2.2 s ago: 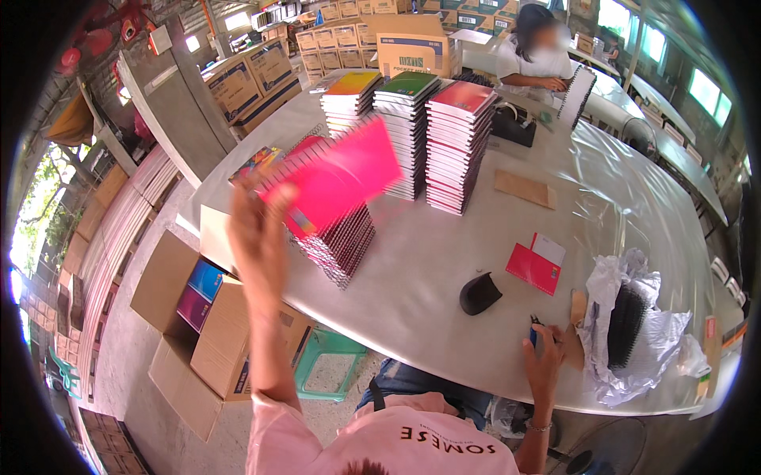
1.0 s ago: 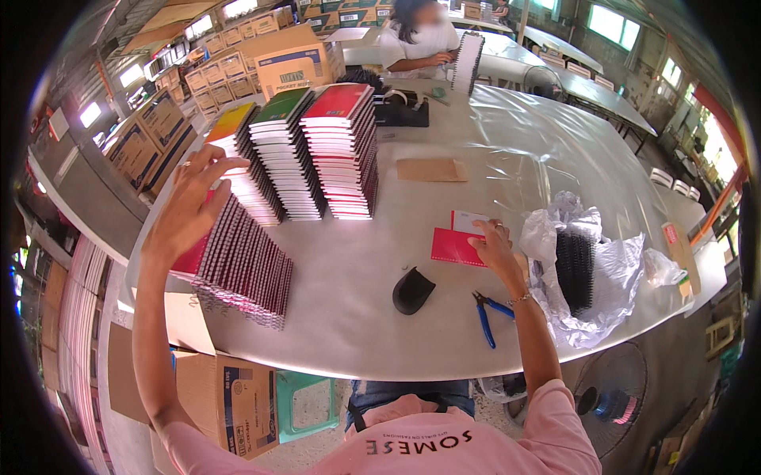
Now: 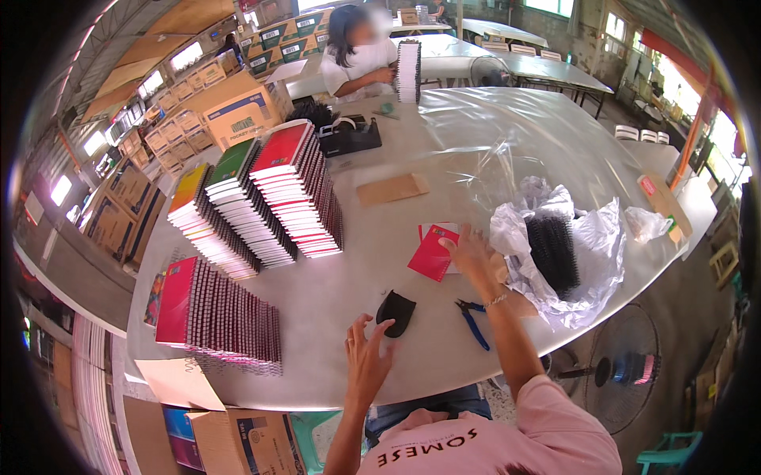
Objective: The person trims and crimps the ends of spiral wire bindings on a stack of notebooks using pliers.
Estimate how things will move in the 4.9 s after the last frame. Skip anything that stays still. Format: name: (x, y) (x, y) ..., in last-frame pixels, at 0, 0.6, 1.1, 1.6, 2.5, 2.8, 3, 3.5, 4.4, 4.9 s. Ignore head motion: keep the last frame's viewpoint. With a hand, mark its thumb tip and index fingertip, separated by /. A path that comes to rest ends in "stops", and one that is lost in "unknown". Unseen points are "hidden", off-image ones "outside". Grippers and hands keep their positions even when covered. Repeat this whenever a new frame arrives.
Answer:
pink spiral notebook: (434, 253) (453, 251) (429, 334) (418, 338) (399, 340) stops
curved black rubber piece: (395, 312) (385, 284) stops
black spiral wire coil: hidden hidden hidden hidden hidden hidden (575, 253) (588, 247) (463, 327) (472, 327)
left hand: (395, 339)/(391, 322) (412, 298)/(402, 274) (407, 345)/(401, 317) (392, 352)/(397, 322) (390, 347)/(388, 337) (412, 348)/(391, 333) (415, 348)/(391, 333) (416, 345)/(393, 334) stops
right hand: (439, 246)/(452, 233) (459, 269)/(484, 219) (451, 340)/(451, 304) (446, 340)/(454, 311) (570, 273)/(579, 269) (573, 267)/(578, 266) (573, 266)/(578, 267) (583, 260)/(588, 258) (453, 333)/(452, 326) (455, 333)/(453, 325)

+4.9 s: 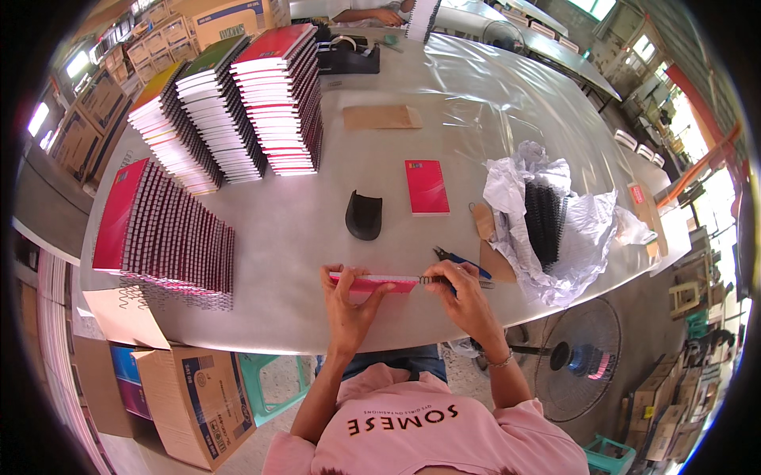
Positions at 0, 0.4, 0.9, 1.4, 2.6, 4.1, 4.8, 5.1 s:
pink spiral notebook: (373, 283) (372, 284) (357, 284) (357, 284) (358, 285) (335, 285) (327, 281) (335, 287)
curved black rubber piece: (364, 216) (364, 216) (364, 216) (364, 216) (364, 216) (360, 226) (368, 300) (379, 279)
black spiral wire coil: (449, 281) (435, 274) (429, 273) (421, 273) (427, 267) (400, 298) (400, 322) (397, 314)
left hand: (390, 287)/(365, 277) (385, 286)/(365, 276) (371, 286)/(350, 276) (371, 288)/(352, 277) (372, 287)/(353, 276) (356, 296)/(307, 253) (354, 296)/(304, 251) (357, 301)/(307, 251)
right hand: (431, 284)/(429, 275) (422, 277)/(426, 268) (401, 280)/(400, 266) (400, 279)/(399, 267) (393, 283)/(397, 269) (373, 252)/(373, 231) (393, 314)/(381, 299) (408, 281)/(391, 284)

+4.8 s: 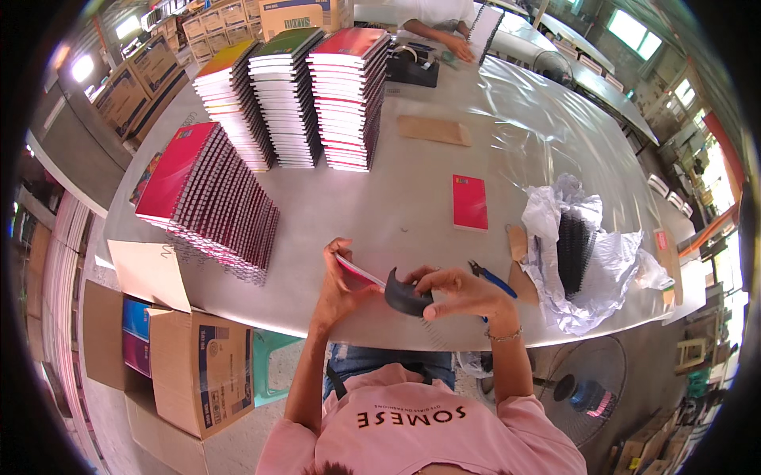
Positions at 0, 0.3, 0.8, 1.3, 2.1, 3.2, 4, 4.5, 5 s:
pink spiral notebook: (363, 274) (369, 281) (360, 274) (379, 282) (380, 287) (385, 292) (386, 295) (384, 294) (380, 291)
curved black rubber piece: (407, 294) (419, 277) (403, 293) (433, 247) (433, 247) (433, 247) (435, 251) (441, 293) (414, 288)
black spiral wire coil: (426, 324) (423, 317) (420, 320) (424, 281) (431, 289) (433, 305) (440, 319) (444, 322) (417, 314)
left hand: (386, 292)/(345, 242) (388, 298)/(348, 243) (389, 295)/(348, 246) (390, 290)/(358, 257) (391, 291)/(362, 273) (396, 299)/(368, 276) (392, 306)/(367, 272) (397, 308)/(361, 261) (394, 307)/(360, 261)
right hand: (425, 313)/(414, 298) (444, 284)/(424, 286) (420, 313)/(414, 298) (408, 287)/(415, 265) (399, 292)/(403, 279) (400, 300)/(405, 288) (438, 283)/(437, 254) (465, 307)/(431, 293) (428, 324)/(413, 296)

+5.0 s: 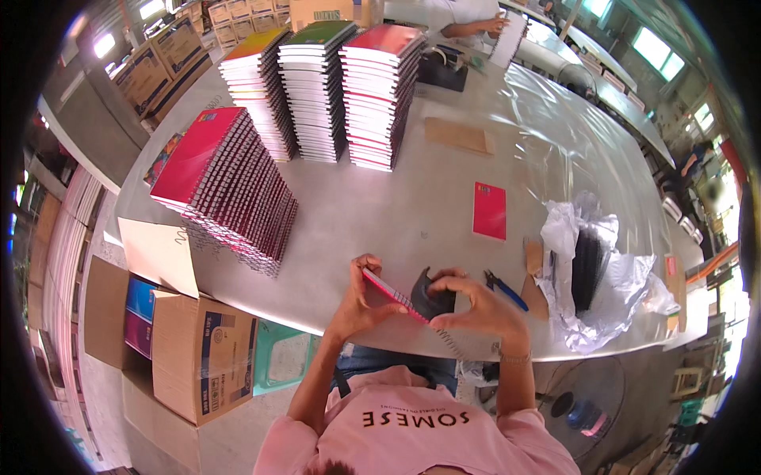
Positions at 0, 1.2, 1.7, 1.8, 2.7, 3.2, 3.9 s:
pink spiral notebook: (394, 294) (406, 300) (407, 289) (409, 290) (411, 291) (386, 271) (192, 149)
blue-handled pliers: (501, 290) (501, 290) (498, 301) (487, 305) (386, 325) (443, 308) (488, 282)
curved black rubber piece: (432, 296) (416, 263) (424, 258) stops
black spiral wire coil: (429, 321) (418, 302) (419, 277) (420, 278) (420, 279) (392, 249) (177, 119)
left hand: (407, 312)/(377, 263) (408, 306)/(386, 267) (388, 286)/(384, 276) (386, 288)/(385, 279) (376, 300)/(387, 283) (358, 283)/(357, 264) (153, 152)/(150, 155)
right hand: (442, 332)/(428, 302) (417, 285)/(421, 258) (487, 317)/(505, 290) (470, 321)/(489, 290) (383, 339)/(389, 306) (436, 315)/(436, 298) (491, 255)/(496, 241)

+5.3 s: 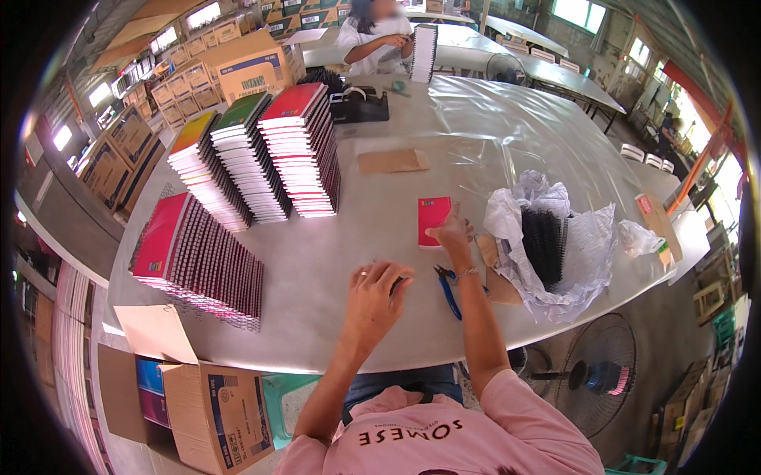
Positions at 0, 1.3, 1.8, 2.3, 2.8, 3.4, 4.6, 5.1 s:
pink spiral notebook: (433, 221) (409, 303) (409, 307) (408, 307) (407, 306) (408, 307) (376, 311) (369, 312)
curved black rubber piece: (396, 283) (380, 262) stops
black spiral wire coil: hidden hidden hidden (565, 249) (582, 243) (562, 234) (437, 303) (437, 302)
left hand: (405, 284)/(405, 273) (405, 307)/(409, 298) (412, 315)/(410, 306) (420, 316)/(410, 305) (420, 315)/(409, 305) (423, 315)/(410, 303) (391, 316)/(377, 308) (385, 317)/(372, 307)
right hand: (425, 234)/(457, 200) (437, 313)/(434, 289) (560, 264)/(568, 266) (564, 264)/(568, 269) (585, 256)/(587, 257) (562, 256)/(564, 247) (418, 311)/(417, 299) (406, 310)/(404, 300)

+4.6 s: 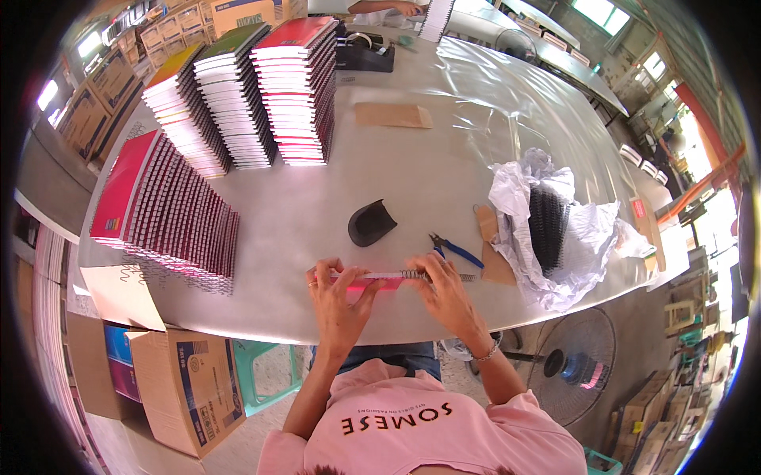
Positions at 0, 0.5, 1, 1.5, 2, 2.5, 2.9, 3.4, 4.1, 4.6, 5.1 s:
pink spiral notebook: (366, 280) (360, 281) (327, 273) (330, 278) (332, 279) (335, 285) (337, 287) (352, 288) (350, 290) (361, 294) (376, 279)
curved black rubber piece: (371, 223) (371, 223) (374, 222) (374, 267) (367, 267) (373, 257) (368, 307) (380, 259) (362, 289) (368, 256) (385, 230)
black spiral wire coil: (430, 275) (432, 275) (400, 285) (393, 307) (387, 296) (378, 305) (351, 289) (386, 306) (391, 314) (374, 295) (384, 267)
left hand: (379, 284)/(365, 274) (371, 285)/(358, 274) (347, 281)/(315, 253) (356, 291)/(312, 259) (355, 295)/(315, 261) (352, 297)/(322, 266) (353, 299)/(329, 270) (368, 303)/(335, 268) (346, 292)/(340, 256) (350, 285)/(346, 255) (353, 276)/(346, 267)
right hand: (410, 283)/(410, 268) (396, 280)/(396, 269) (367, 247)/(378, 218) (392, 288)/(379, 279) (384, 311)/(373, 288) (384, 304)/(376, 281) (384, 327)/(369, 298) (380, 296)/(377, 270) (385, 326)/(366, 292) (372, 278)/(373, 249) (449, 281)/(465, 251)

